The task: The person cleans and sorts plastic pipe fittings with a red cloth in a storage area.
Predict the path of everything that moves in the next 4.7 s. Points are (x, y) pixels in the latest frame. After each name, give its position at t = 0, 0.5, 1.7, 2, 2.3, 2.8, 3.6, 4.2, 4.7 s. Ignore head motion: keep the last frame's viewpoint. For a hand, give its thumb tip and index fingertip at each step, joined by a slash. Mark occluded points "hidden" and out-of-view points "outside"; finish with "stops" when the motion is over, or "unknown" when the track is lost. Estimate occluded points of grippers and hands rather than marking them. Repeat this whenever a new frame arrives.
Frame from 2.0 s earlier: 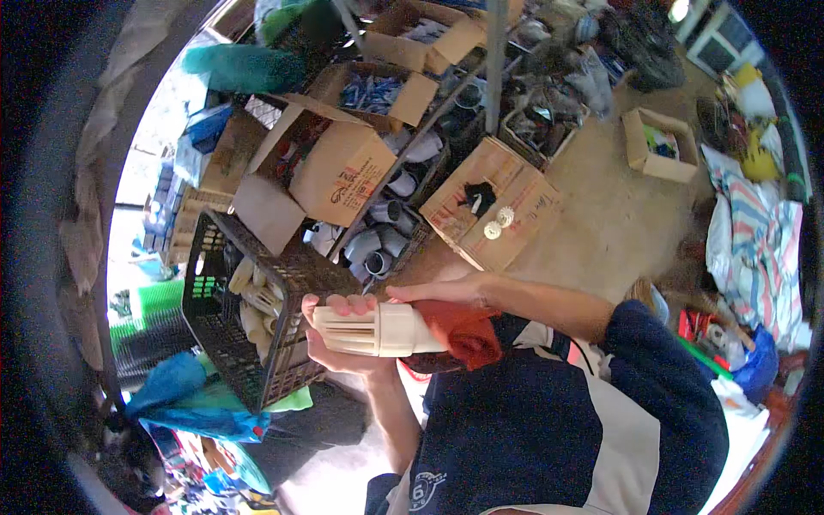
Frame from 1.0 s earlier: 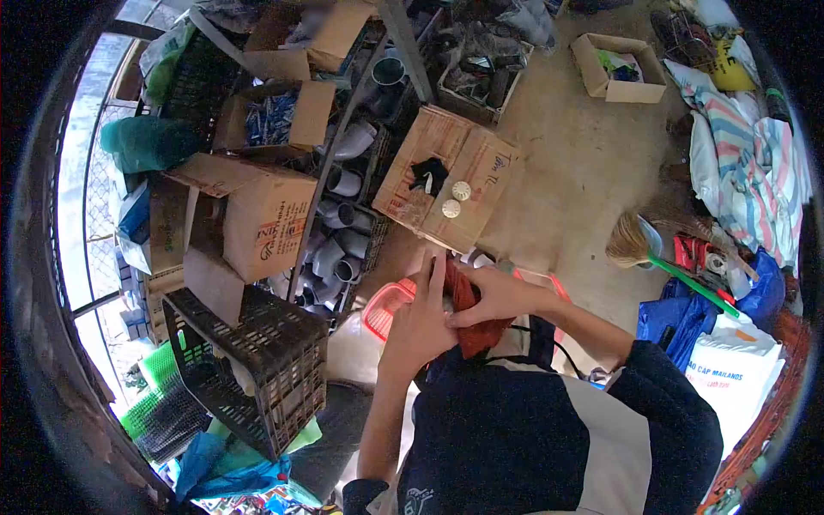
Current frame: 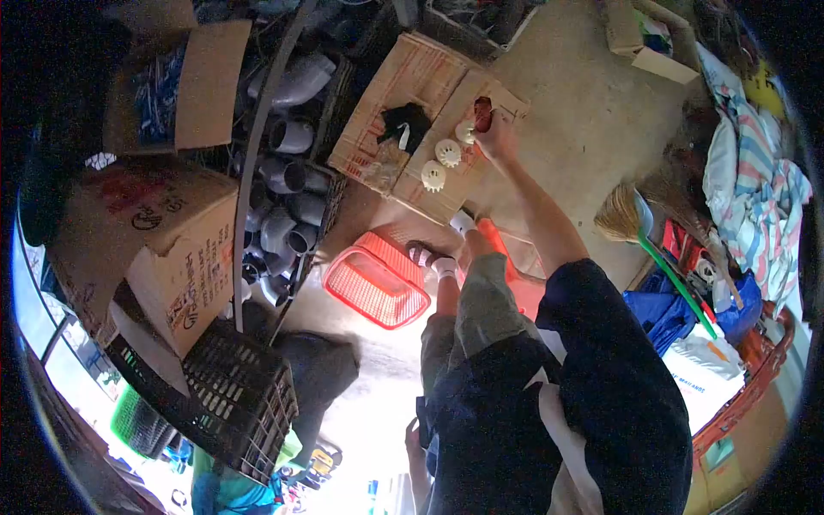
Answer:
red cloth with dark edge: (483, 115) (489, 148) (335, 499) (328, 512) (332, 508) outside outside (333, 511) outside
left hand: (421, 423)/(406, 411) (425, 425)/(414, 416) (295, 490)/(289, 476) (303, 514)/(293, 500) (315, 505)/(314, 498) outside/(335, 514) outside/(331, 510) (330, 502)/(317, 497) outside
right hand: (474, 131)/(490, 115) (486, 126)/(485, 121) outside/(299, 487) outside/(305, 498) outside/(313, 501) outside outside outside/(304, 507) outside

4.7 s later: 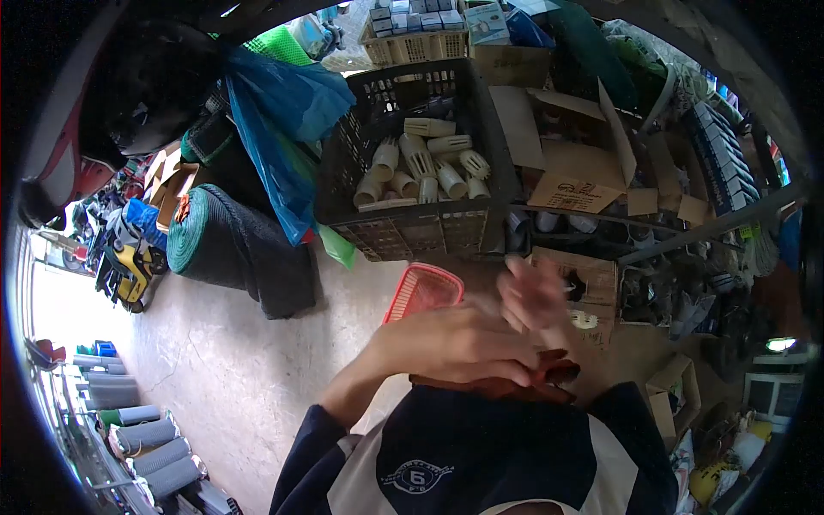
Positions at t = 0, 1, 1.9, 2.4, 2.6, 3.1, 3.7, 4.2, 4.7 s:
red cloth with dark edge: (528, 380) (585, 331) (601, 331) (613, 271) (642, 287) (685, 305) (682, 315) (654, 304) (666, 305)
cream slotted plastic foot valve: (417, 157) (416, 155) (406, 138) (609, 300) (626, 312) (645, 315) (630, 326) (611, 331) (618, 316)
left hand: (513, 376)/(526, 358) (425, 148)/(404, 148) (422, 154)/(400, 126) (621, 333)/(631, 273) (644, 337)/(651, 285) (652, 337)/(669, 296) (627, 359)/(635, 323) (627, 342)/(629, 371) (615, 366)/(607, 352)
right hand: (549, 261)/(520, 275) (607, 307)/(582, 290) (631, 326)/(615, 307) (640, 289)/(625, 267) (659, 296)/(647, 278) (700, 323)/(689, 303) (700, 333)/(681, 311) (669, 334)/(648, 302) (673, 318)/(662, 295)

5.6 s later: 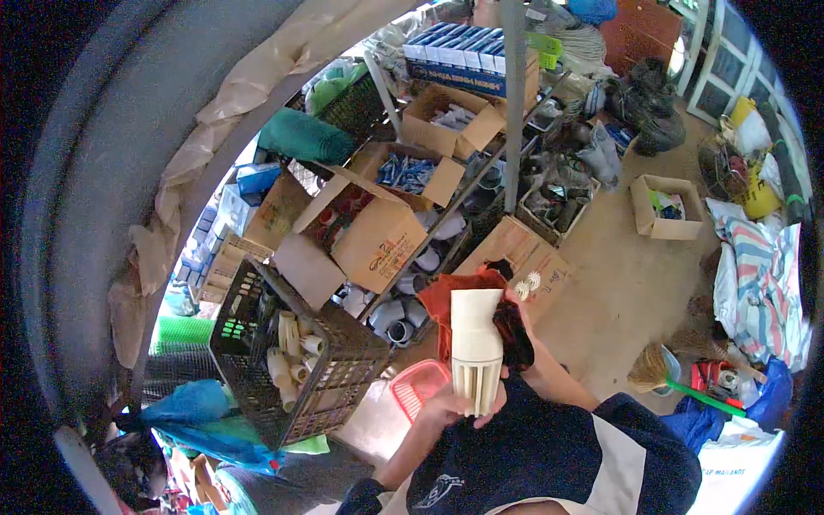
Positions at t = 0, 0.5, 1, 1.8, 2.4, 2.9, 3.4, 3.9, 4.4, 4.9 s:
red cloth with dark edge: (474, 294) (469, 290) (474, 293) (475, 287) (478, 300) (482, 294) (479, 301) (479, 325) (492, 393) (488, 344)
cream slotted plastic foot valve: (476, 348) (476, 338) (464, 329) (476, 333) (466, 335) (484, 347) (469, 338) (449, 355) stops
left hand: (467, 405)/(499, 375) (481, 401)/(499, 379) (489, 379)/(478, 358) (501, 393)/(494, 362) (493, 380)/(473, 357) (457, 389)/(505, 388) (486, 390)/(480, 371) (401, 348)/(423, 347) (399, 352)/(408, 352) (408, 333)/(416, 348)
right hand: (500, 291)/(477, 289) (495, 288)/(461, 293) (469, 298)/(464, 285) (485, 308)/(468, 269) (471, 325)/(465, 274) (494, 309)/(477, 282) (497, 286)/(465, 279) (474, 336)/(464, 302) (474, 356)/(463, 349) (485, 353)/(478, 337)

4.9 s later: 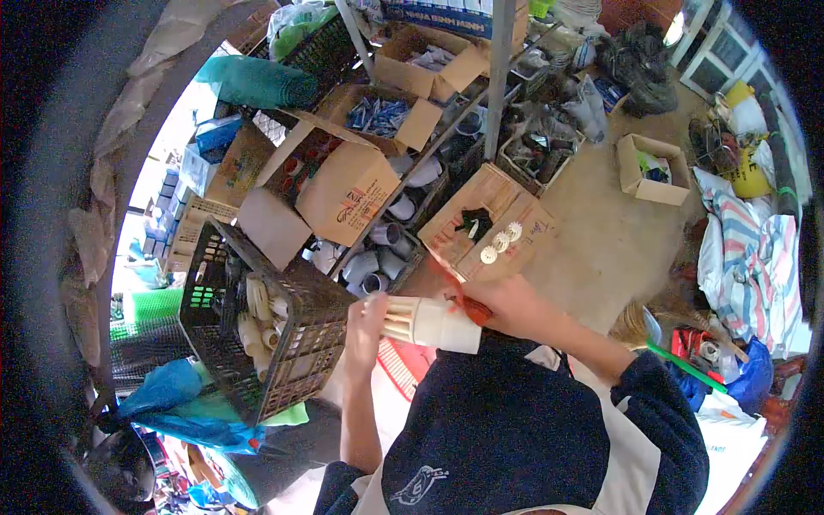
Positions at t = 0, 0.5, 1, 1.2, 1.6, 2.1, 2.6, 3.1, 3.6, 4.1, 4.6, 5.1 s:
red cloth with dark edge: (471, 306) (489, 295) (469, 333) (473, 305) (483, 343) (520, 320) (571, 323) (566, 349) (569, 351) (573, 348) (561, 284) (493, 263)
cream slotted plastic foot valve: (427, 323) (432, 286) (433, 284) (415, 306) (431, 300) (472, 293) (463, 274) (478, 267) stops
left hand: (379, 295)/(389, 310) (370, 267)/(385, 245) (360, 255)/(377, 235) (352, 266)/(369, 259) (425, 277)/(412, 260) (473, 287)/(470, 267) (470, 272)/(468, 261) (485, 263)/(480, 250) (486, 266)/(482, 251) (488, 263)/(480, 244) (458, 328)/(452, 319) (398, 357)/(388, 338)
right hand: (467, 316)/(459, 298) (492, 292)/(494, 277) (468, 299)/(461, 283) (465, 313)/(464, 300) (468, 311)/(471, 305) (495, 281)/(485, 286) (575, 307)/(563, 313) (566, 336)/(556, 341) (565, 339)/(557, 341) (574, 336)/(561, 339) (550, 278)/(551, 269) (486, 248)/(482, 231)

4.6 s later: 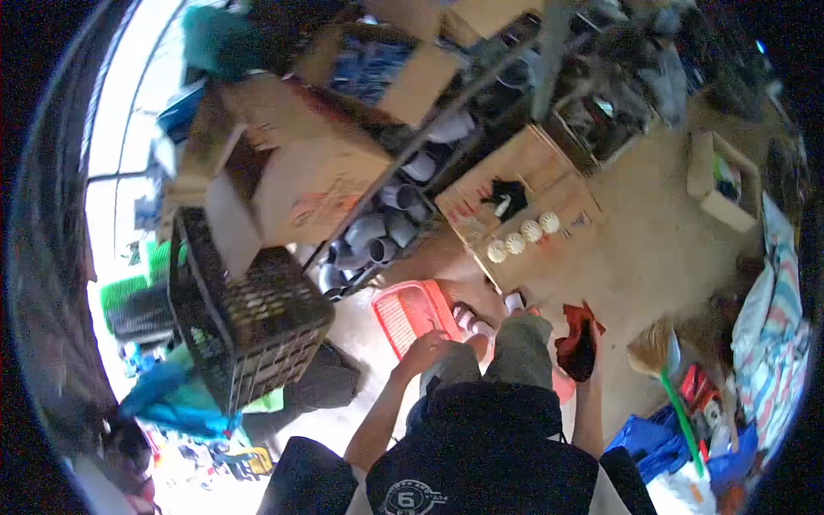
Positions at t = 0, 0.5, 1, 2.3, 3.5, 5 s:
red cloth with dark edge: (578, 342) (470, 351) (474, 344) (342, 457) (504, 482) (526, 502)
cream slotted plastic foot valve: hidden (195, 368) (216, 342) (247, 471) (489, 489) (467, 484)
left hand: (446, 347)/(444, 332) (339, 417)/(333, 393) (204, 328)/(201, 326) (221, 472)/(231, 455) (453, 503)/(447, 461) (372, 460)/(396, 452)
right hand: (567, 330)/(573, 315) (462, 336)/(467, 303) (480, 375)/(483, 351) (352, 484)/(334, 431) (491, 510)/(459, 439) (521, 509)/(478, 448)

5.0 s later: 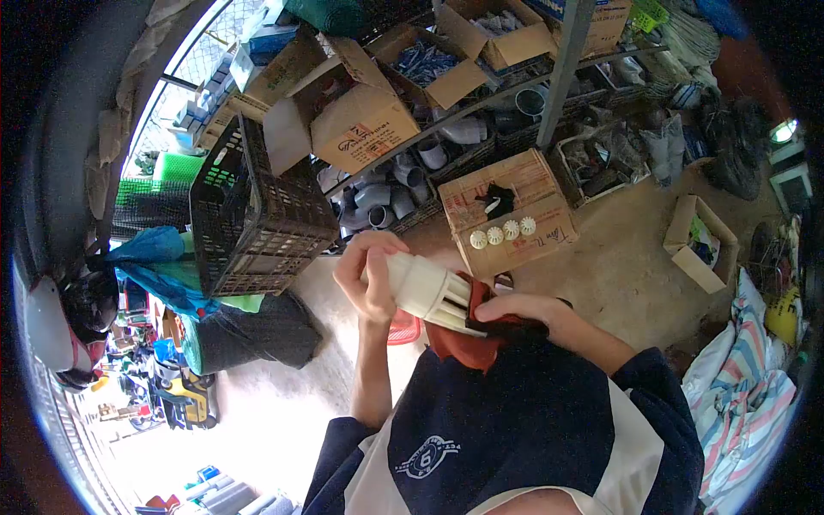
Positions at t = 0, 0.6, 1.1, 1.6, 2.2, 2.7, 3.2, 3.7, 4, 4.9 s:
red cloth with dark edge: (474, 335) (479, 329) (466, 313) (466, 286) (495, 287) (483, 285) (496, 243) (513, 259) (509, 252) (477, 224)
cream slotted plastic foot valve: (431, 291) (421, 294) (455, 326) (442, 285) (463, 287) (491, 295) (487, 276) (472, 317) (470, 310) (432, 256)
left hand: (373, 244)/(390, 247) (373, 243)/(387, 250) (438, 273)/(440, 273) (426, 260)/(426, 238) (460, 268)/(440, 238) (423, 278)/(450, 242) (456, 292)/(432, 260) (478, 326)/(448, 278) (483, 324)/(441, 275) (408, 276)/(431, 247)
right hand: (471, 319)/(442, 280) (461, 325)/(438, 282) (457, 246)/(430, 275) (462, 237)/(442, 247) (478, 235)/(444, 241) (512, 240)/(469, 249) (525, 221)/(474, 225) (529, 322)/(496, 321) (512, 312)/(486, 309) (465, 230)/(466, 217)

